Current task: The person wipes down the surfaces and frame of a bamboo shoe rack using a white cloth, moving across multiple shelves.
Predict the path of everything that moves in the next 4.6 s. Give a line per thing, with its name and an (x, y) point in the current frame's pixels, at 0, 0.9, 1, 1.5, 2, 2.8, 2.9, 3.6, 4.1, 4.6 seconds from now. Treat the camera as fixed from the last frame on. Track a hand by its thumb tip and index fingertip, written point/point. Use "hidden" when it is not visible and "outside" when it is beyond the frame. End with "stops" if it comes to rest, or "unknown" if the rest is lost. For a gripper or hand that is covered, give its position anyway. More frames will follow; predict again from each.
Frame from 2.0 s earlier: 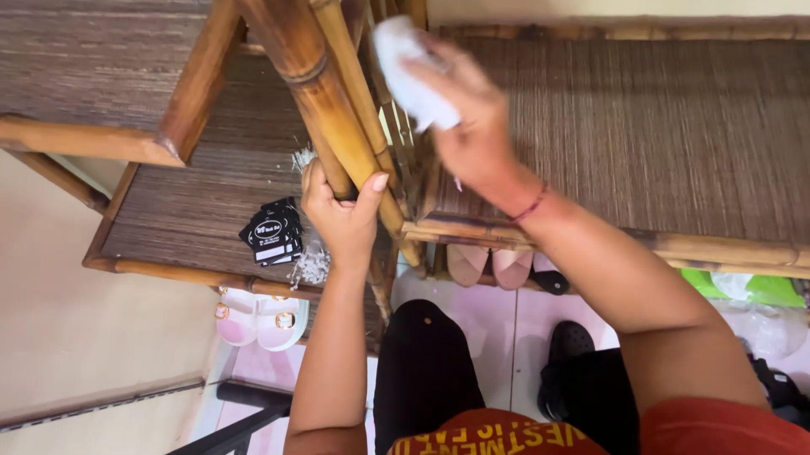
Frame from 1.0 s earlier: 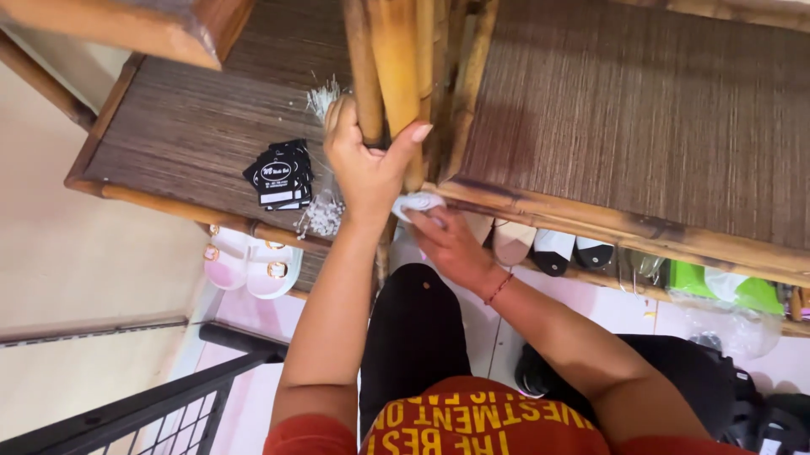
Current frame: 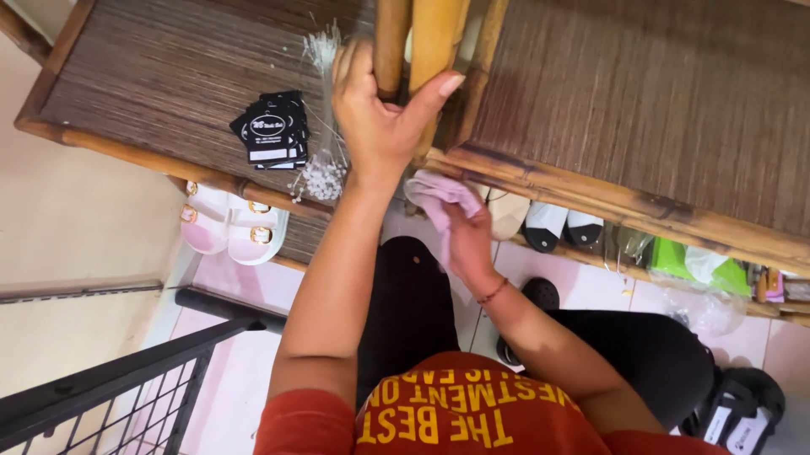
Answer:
white cleaning cloth: (440, 198) (440, 178) (458, 178) (473, 176) (500, 157) (611, 218) (527, 195) (749, 226) (685, 254) (685, 273)
left hand: (459, 75)/(396, 55) (460, 85)/(402, 69) (462, 88)/(409, 68) (457, 86)/(409, 61) (457, 86)/(412, 53) (438, 69)/(402, 43) (433, 66)/(398, 42) (433, 64)/(359, 16) (545, 203)/(545, 162) (544, 205)/(540, 163)
right hand: (444, 204)/(439, 184) (446, 228)/(429, 209) (453, 214)/(435, 193) (469, 220)/(457, 208) (499, 192)/(490, 160) (580, 232)/(598, 213) (527, 225)/(527, 205) (691, 247)/(725, 219) (644, 259)/(664, 245) (665, 271)/(707, 269)

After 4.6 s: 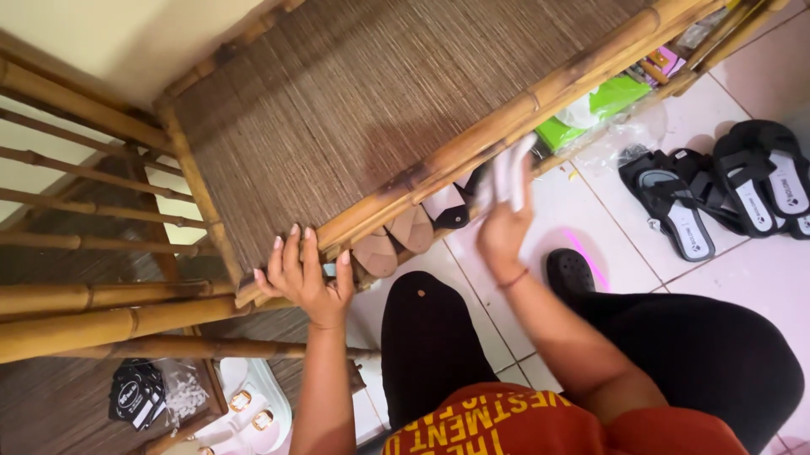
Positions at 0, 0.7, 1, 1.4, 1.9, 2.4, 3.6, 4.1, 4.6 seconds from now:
white cleaning cloth: (509, 174) (422, 225) (514, 161) (349, 243) (523, 139) (496, 153) (580, 117) (540, 149) (561, 115)
left hand: (344, 250)/(309, 230) (316, 269)/(305, 224) (322, 265)/(306, 226) (312, 271)/(303, 227) (311, 262)/(301, 226) (311, 259)/(297, 225) (311, 255)/(290, 229) stops
right hand: (496, 186)/(519, 156) (436, 218)/(413, 208) (505, 178)/(524, 147) (337, 285)/(319, 263) (514, 162)/(507, 139) (486, 180)/(478, 162) (556, 152)/(586, 102) (536, 152)/(538, 130) (536, 156)/(541, 120)

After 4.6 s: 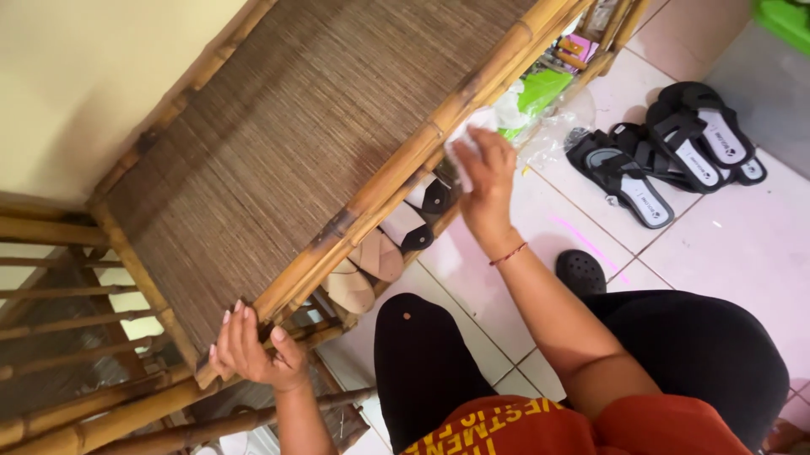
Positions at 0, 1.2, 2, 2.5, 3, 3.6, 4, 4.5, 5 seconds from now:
white cleaning cloth: (471, 138) (519, 84) (550, 109) (543, 109) (527, 21) (526, 73) (555, 37) (586, 6) (500, 117)
left hand: (273, 326)/(248, 307) (285, 317)/(249, 309) (286, 318)/(250, 313) (286, 313)/(253, 309) (285, 315)/(251, 308) (319, 302)/(262, 342) (310, 293)/(302, 267) (292, 294)/(303, 269) (299, 284)/(308, 257)
right hand: (461, 179)/(453, 148) (511, 112)/(526, 68) (543, 127)/(561, 98) (526, 130)/(552, 94) (519, 56)/(506, 41) (521, 101)/(509, 95) (543, 55)/(549, 31) (560, 46)/(574, 16) (494, 135)/(490, 136)

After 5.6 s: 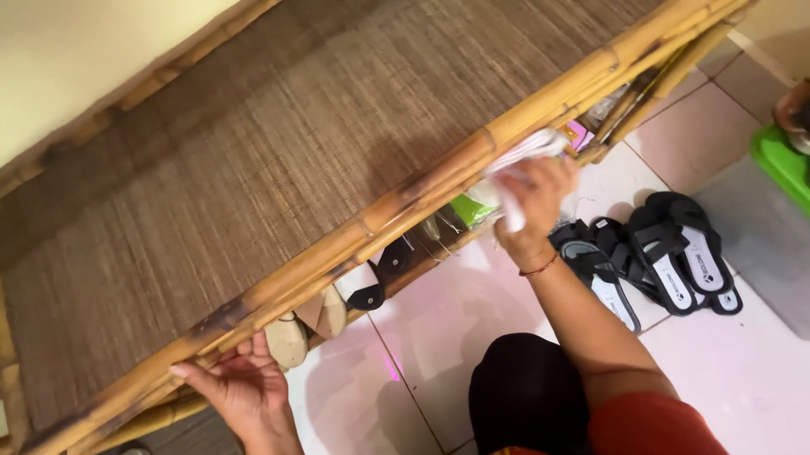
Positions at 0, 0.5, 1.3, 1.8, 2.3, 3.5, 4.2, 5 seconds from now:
white cleaning cloth: (524, 164) (575, 111) (596, 121) (631, 94) (684, 33) (764, 45) (646, 83) (583, 140)
left hand: (171, 370)/(202, 325) (174, 361)/(208, 317) (167, 356)/(221, 313) (227, 313)/(242, 298) (229, 301)/(239, 302) (246, 288)/(274, 289) (246, 302)/(277, 296) (181, 358)/(206, 303)
right hand: (503, 194)/(498, 177) (557, 130)/(564, 111) (572, 133)/(580, 121) (600, 123)/(602, 109) (659, 51)/(702, 15) (715, 70)/(759, 33) (614, 119)/(613, 89) (575, 151)/(575, 130)

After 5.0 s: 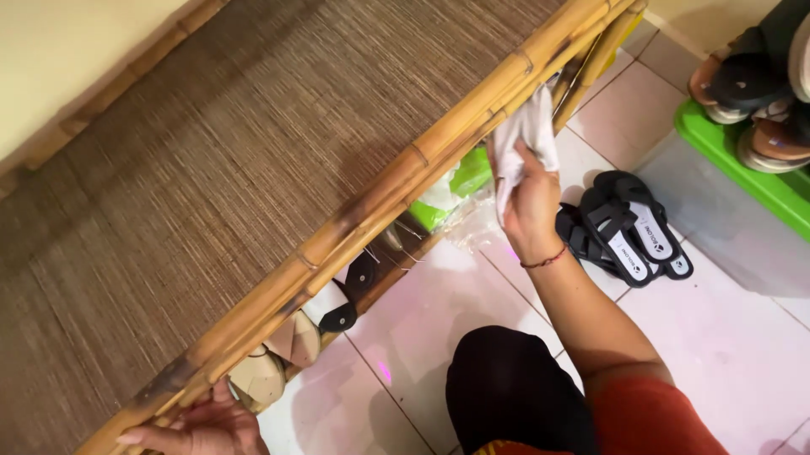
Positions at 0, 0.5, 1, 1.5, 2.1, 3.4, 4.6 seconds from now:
white cleaning cloth: (524, 139) (457, 160) (371, 190) (121, 392) outside outside outside
left hand: (123, 434)/(152, 363) (123, 425)/(154, 374) (136, 424)/(157, 390) (145, 416)/(173, 398) outside outside outside
right hand: (517, 150)/(515, 129) (467, 193)/(460, 156) (374, 209)/(360, 190) (186, 398)/(117, 412) outside outside outside

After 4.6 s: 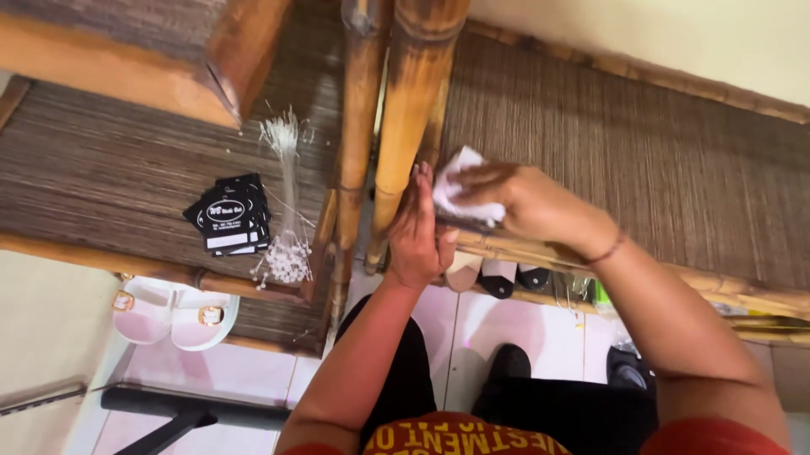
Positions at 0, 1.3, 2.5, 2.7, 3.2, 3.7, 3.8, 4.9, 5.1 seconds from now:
white cleaning cloth: (464, 188) (465, 147) (573, 96) (507, 33) (567, 67) (559, 190) (500, 185) (568, 119) (517, 143)
left hand: (450, 225)/(420, 175) (452, 211)/(446, 190) (454, 214)/(450, 202) (452, 213)/(448, 203) (450, 215)/(447, 204) (450, 215)/(445, 194) stops
right hand: (497, 209)/(452, 202) (491, 177)/(454, 156) (568, 88)/(560, 89) (522, 61)/(505, 29) (560, 66)/(576, 65) (580, 193)/(545, 192) (534, 218)/(497, 197) (577, 152)/(568, 133) (541, 182)/(508, 157)

